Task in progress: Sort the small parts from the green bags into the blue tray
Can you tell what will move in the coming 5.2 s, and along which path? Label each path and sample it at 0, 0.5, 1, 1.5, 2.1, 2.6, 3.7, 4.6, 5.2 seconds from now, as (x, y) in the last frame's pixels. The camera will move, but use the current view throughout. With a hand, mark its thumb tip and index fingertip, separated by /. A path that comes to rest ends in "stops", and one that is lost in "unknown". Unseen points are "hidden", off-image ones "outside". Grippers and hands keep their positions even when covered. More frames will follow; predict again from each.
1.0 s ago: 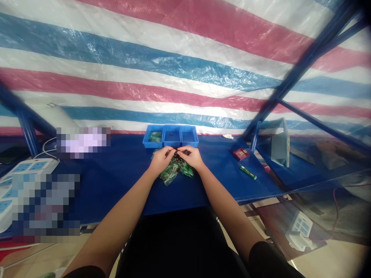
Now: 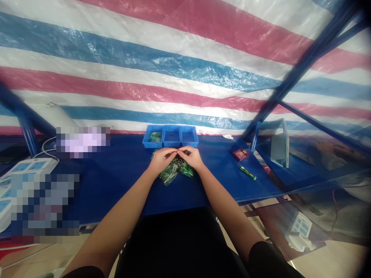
right hand: (179, 152)/(178, 151) (179, 152)/(177, 152) (179, 152)/(177, 149) (180, 151)/(179, 149) (180, 151)/(179, 150) (186, 145)/(185, 143) (184, 152)/(180, 151) (183, 147)/(182, 144) (180, 151)/(181, 145)

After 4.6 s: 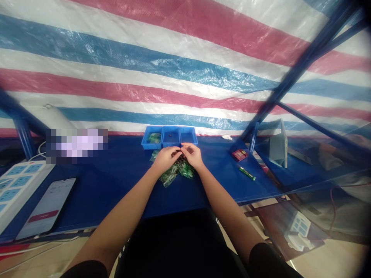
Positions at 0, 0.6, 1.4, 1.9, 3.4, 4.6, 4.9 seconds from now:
left hand: (181, 153)/(183, 151) (178, 154)/(180, 154) (175, 151)/(176, 152) stops
right hand: (183, 148)/(182, 145) (180, 153)/(181, 146) (181, 150)/(179, 148) (179, 152)/(177, 150) stops

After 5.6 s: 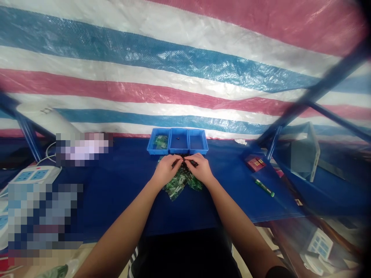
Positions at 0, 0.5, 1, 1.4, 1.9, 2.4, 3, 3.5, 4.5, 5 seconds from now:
small black part: (184, 158) (184, 158) (184, 158) (184, 158) (185, 159) (185, 159) (186, 157) (203, 148) hidden hidden
right hand: (188, 161)/(184, 159) (188, 161)/(185, 158) (188, 162)/(185, 158) (187, 162)/(184, 159) (187, 162)/(184, 159) (186, 161)/(185, 162) (189, 159)/(187, 157) (205, 150)/(204, 147) (196, 154)/(195, 153) (189, 160)/(188, 159)

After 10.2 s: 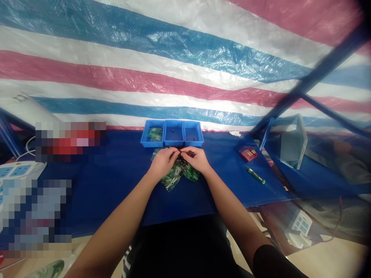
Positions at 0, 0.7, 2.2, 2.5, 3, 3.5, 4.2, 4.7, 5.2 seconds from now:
small black part: (180, 151) (180, 151) (181, 151) (180, 150) (190, 143) hidden hidden hidden hidden
right hand: (183, 153)/(181, 151) (183, 153)/(181, 151) (184, 154)/(181, 152) (184, 154)/(181, 151) (191, 144)/(190, 143) (196, 141)/(196, 139) (189, 147)/(190, 150) (191, 148)/(191, 150) (192, 146)/(191, 148)

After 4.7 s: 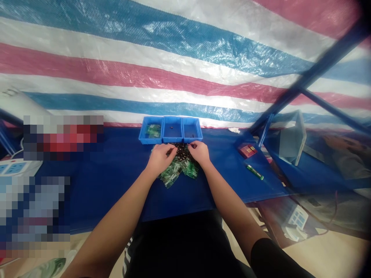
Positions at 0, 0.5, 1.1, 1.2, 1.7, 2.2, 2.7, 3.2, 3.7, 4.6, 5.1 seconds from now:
small green plastic bag: (187, 148) (185, 146) (182, 143) (181, 143) (179, 144) (179, 144) (180, 143) (180, 143) stops
left hand: (177, 150)/(177, 152) (177, 150)/(177, 152) (175, 148)/(176, 148) (173, 147)/(175, 148) (171, 146)/(172, 143) (171, 146)/(173, 143) (173, 147)/(173, 143) (173, 147)/(172, 144) (173, 148)/(173, 145) (172, 147)/(170, 142) (173, 147)/(172, 141)

